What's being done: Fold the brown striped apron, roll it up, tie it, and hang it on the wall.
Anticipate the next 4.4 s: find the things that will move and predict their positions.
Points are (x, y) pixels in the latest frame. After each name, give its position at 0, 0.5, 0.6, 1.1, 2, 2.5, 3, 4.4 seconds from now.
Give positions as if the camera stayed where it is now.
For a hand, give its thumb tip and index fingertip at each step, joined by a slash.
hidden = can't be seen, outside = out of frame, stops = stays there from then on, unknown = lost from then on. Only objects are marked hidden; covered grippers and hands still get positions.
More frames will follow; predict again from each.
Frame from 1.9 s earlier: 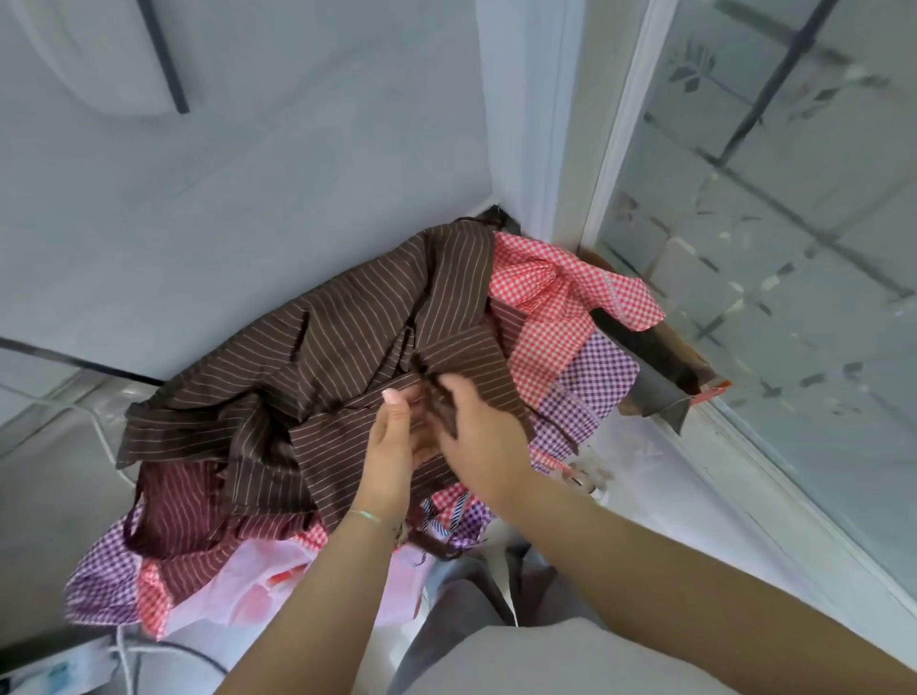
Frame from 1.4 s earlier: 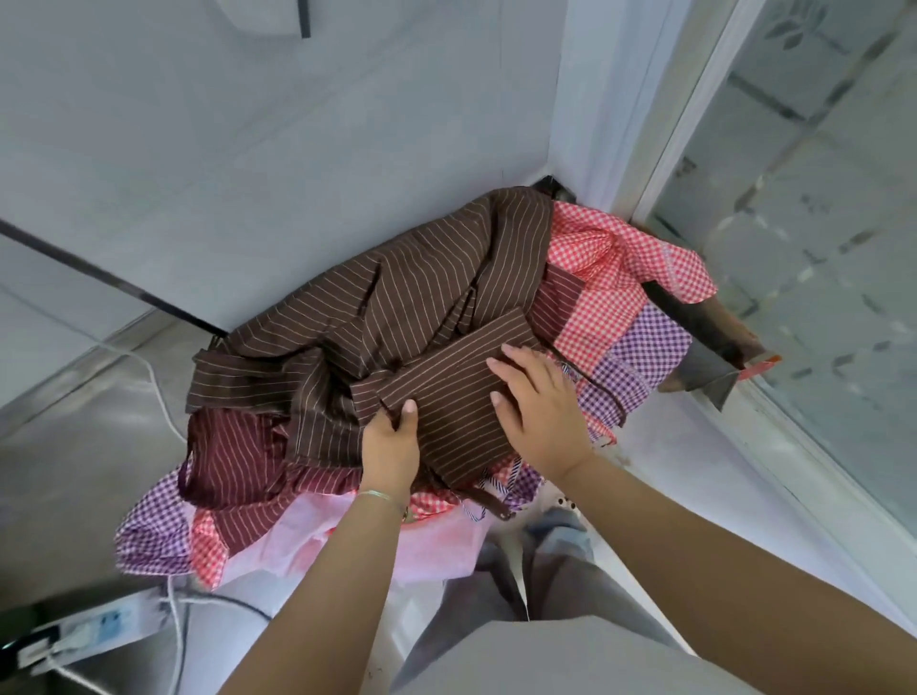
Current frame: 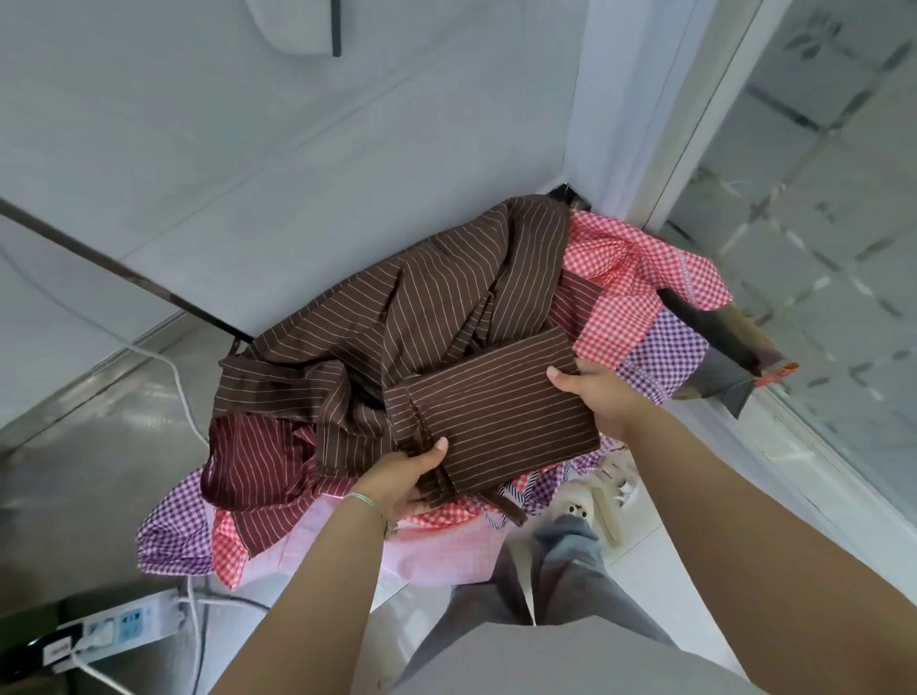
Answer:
brown striped apron: (491, 411) (569, 347) (573, 350) (573, 357) (574, 364) (575, 360) (576, 357) (574, 351)
left hand: (453, 441)/(446, 452) (527, 291)/(517, 263) (540, 282)/(519, 253) (519, 347)/(507, 359) (575, 474)/(576, 414) (571, 431)/(574, 411) (545, 393)/(540, 394) (547, 369)/(536, 366)
right hand: (543, 370)/(537, 372) (610, 424)/(598, 405) (604, 432)/(596, 415) (570, 425)/(562, 374) (601, 463)/(586, 412) (614, 443)/(606, 422) (611, 385)/(635, 398) (607, 371)/(606, 361)

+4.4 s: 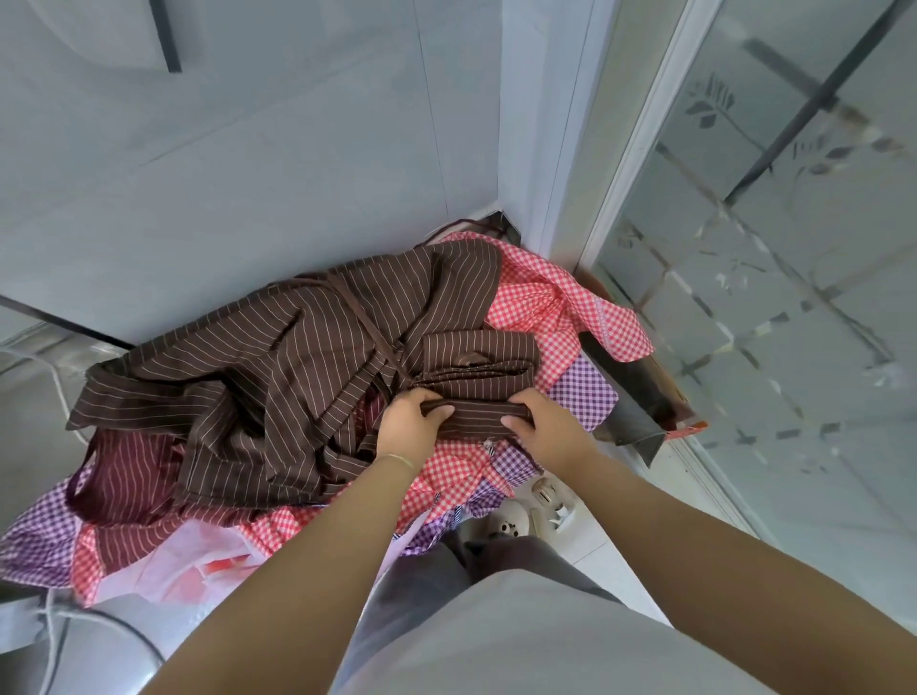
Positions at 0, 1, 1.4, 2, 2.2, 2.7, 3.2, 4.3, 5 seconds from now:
brown striped apron: (477, 390) (469, 377) (449, 392) (420, 358) (409, 348) (397, 313) (432, 308) (352, 329) (335, 294)
left hand: (446, 406)/(439, 401) (423, 391)/(432, 415) (459, 363)/(472, 368) (410, 311)/(424, 311) (392, 302)/(392, 288) (431, 294)/(460, 303) (481, 364)/(399, 312) (337, 281)/(393, 319) (369, 290)/(371, 287)
right hand: (505, 415)/(509, 403) (483, 415)/(480, 394) (461, 384)/(451, 374) (429, 374)/(439, 345) (420, 357)/(425, 346) (436, 305)/(406, 327) (408, 274)/(430, 260) (379, 360)/(348, 375) (427, 439)/(432, 416)

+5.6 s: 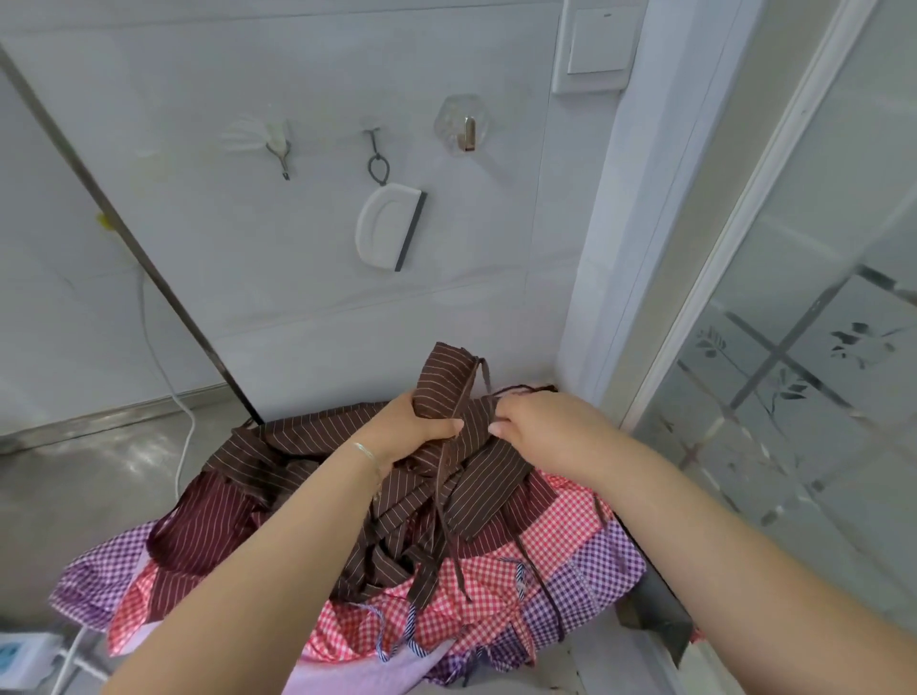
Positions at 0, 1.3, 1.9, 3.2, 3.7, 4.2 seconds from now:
brown striped apron: (440, 401) (523, 440) (473, 365) (507, 454) (508, 462) (511, 454)
left hand: (471, 424)/(456, 408) (511, 467)/(478, 457) (450, 342)/(464, 371) (491, 399)/(487, 407) (489, 393)/(493, 403) (492, 391)/(492, 415)
right hand: (485, 420)/(500, 433) (468, 392)/(488, 398) (501, 332)/(478, 374) (496, 387)/(509, 411) (499, 391)/(508, 416) (496, 376)/(502, 410)

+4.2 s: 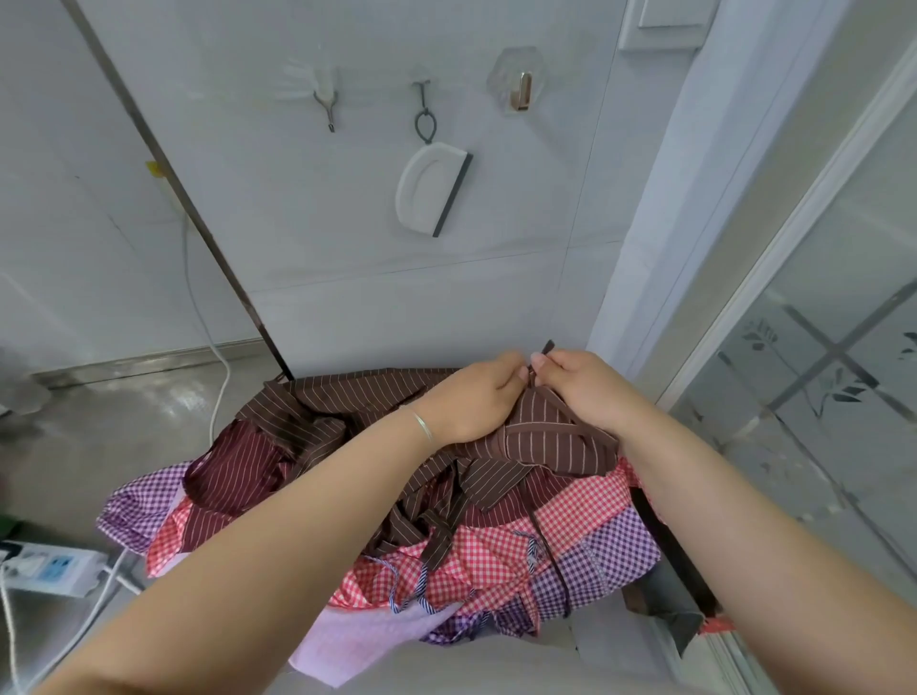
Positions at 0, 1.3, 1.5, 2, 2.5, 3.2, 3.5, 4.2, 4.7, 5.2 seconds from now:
brown striped apron: (537, 430) (528, 383) (538, 447) (516, 423) (532, 440) (512, 453) (501, 441) (483, 439) (480, 417) (504, 416)
left hand: (524, 365)/(522, 389) (513, 333)/(516, 357) (541, 379)/(528, 402) (500, 369)/(500, 397) (523, 387)/(517, 413) (508, 413)/(514, 407) (494, 401)/(506, 395) (485, 382)/(505, 379) (490, 367)/(498, 360) (482, 365)/(495, 366)
right hand: (529, 351)/(532, 385) (587, 359)/(569, 372) (546, 348)/(562, 373) (546, 318)/(542, 347) (518, 329)/(523, 352) (510, 343)/(511, 386) (510, 392)/(488, 400) (508, 389)/(506, 393) (509, 362)/(503, 391) (528, 385)/(516, 396)

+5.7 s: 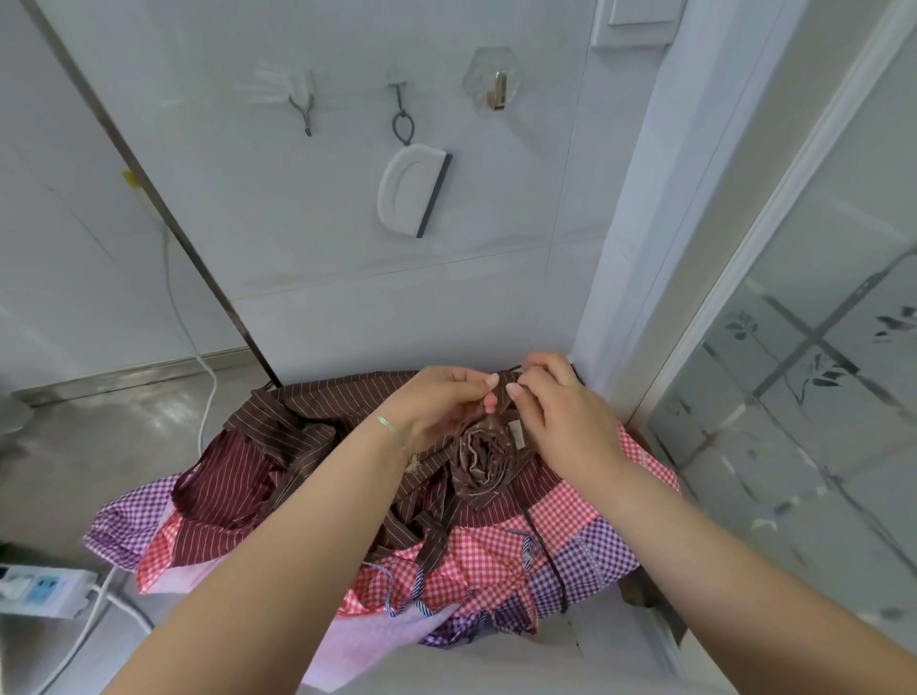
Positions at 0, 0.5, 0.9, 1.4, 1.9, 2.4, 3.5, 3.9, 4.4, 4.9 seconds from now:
brown striped apron: (486, 447) (518, 451) (509, 456) (512, 431) (482, 426) (491, 421) (497, 377) (487, 337) (444, 304) (533, 116)
left hand: (501, 383)/(499, 397) (498, 405)/(498, 409) (492, 414)/(499, 403) (496, 396)/(515, 389) (500, 367)/(506, 359) (506, 364)/(525, 348) (478, 348)/(476, 356) (482, 346)/(483, 331) (431, 309)/(430, 302) (497, 126)/(512, 122)
right hand: (513, 385)/(518, 391) (478, 371)/(490, 383) (490, 394)/(500, 422) (511, 401)/(495, 402) (507, 375)/(489, 365) (526, 366)/(517, 366) (525, 349)/(532, 345) (509, 306)/(459, 327) (472, 272)/(419, 282) (538, 75)/(539, 99)

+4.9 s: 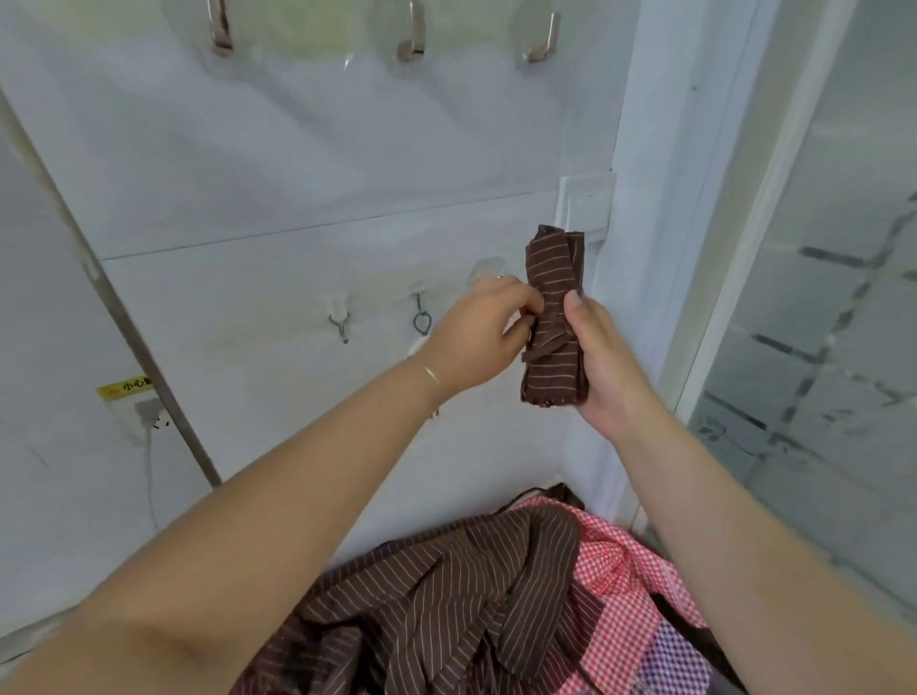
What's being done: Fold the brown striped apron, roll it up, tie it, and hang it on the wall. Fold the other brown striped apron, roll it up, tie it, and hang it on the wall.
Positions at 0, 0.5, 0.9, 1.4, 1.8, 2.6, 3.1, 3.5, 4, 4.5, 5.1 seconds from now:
brown striped apron: (553, 315) (525, 265) (509, 266) (513, 294) stops
brown striped apron: (437, 602) (437, 602) (437, 602) (437, 602) (437, 602) (485, 595) (527, 593) (513, 560) (482, 601) (435, 679) outside
left hand: (519, 321)/(530, 317) (492, 267)/(498, 271) (473, 284)/(477, 284) (463, 314)/(466, 311) (511, 495)/(508, 480) (451, 572)/(449, 567) (425, 501)/(432, 485) (357, 449)/(380, 444) (326, 402)/(338, 381) (349, 449)/(366, 452) (436, 517)/(427, 534)
right hand: (565, 295)/(545, 298) (517, 267)/(534, 244) (500, 275)/(522, 237) (496, 331)/(540, 298) (524, 494)/(523, 496) (536, 626)/(529, 577) (575, 499)/(567, 481) (619, 440)/(613, 453) (662, 395)/(661, 381) (653, 483)/(652, 483) (674, 541)/(674, 523)

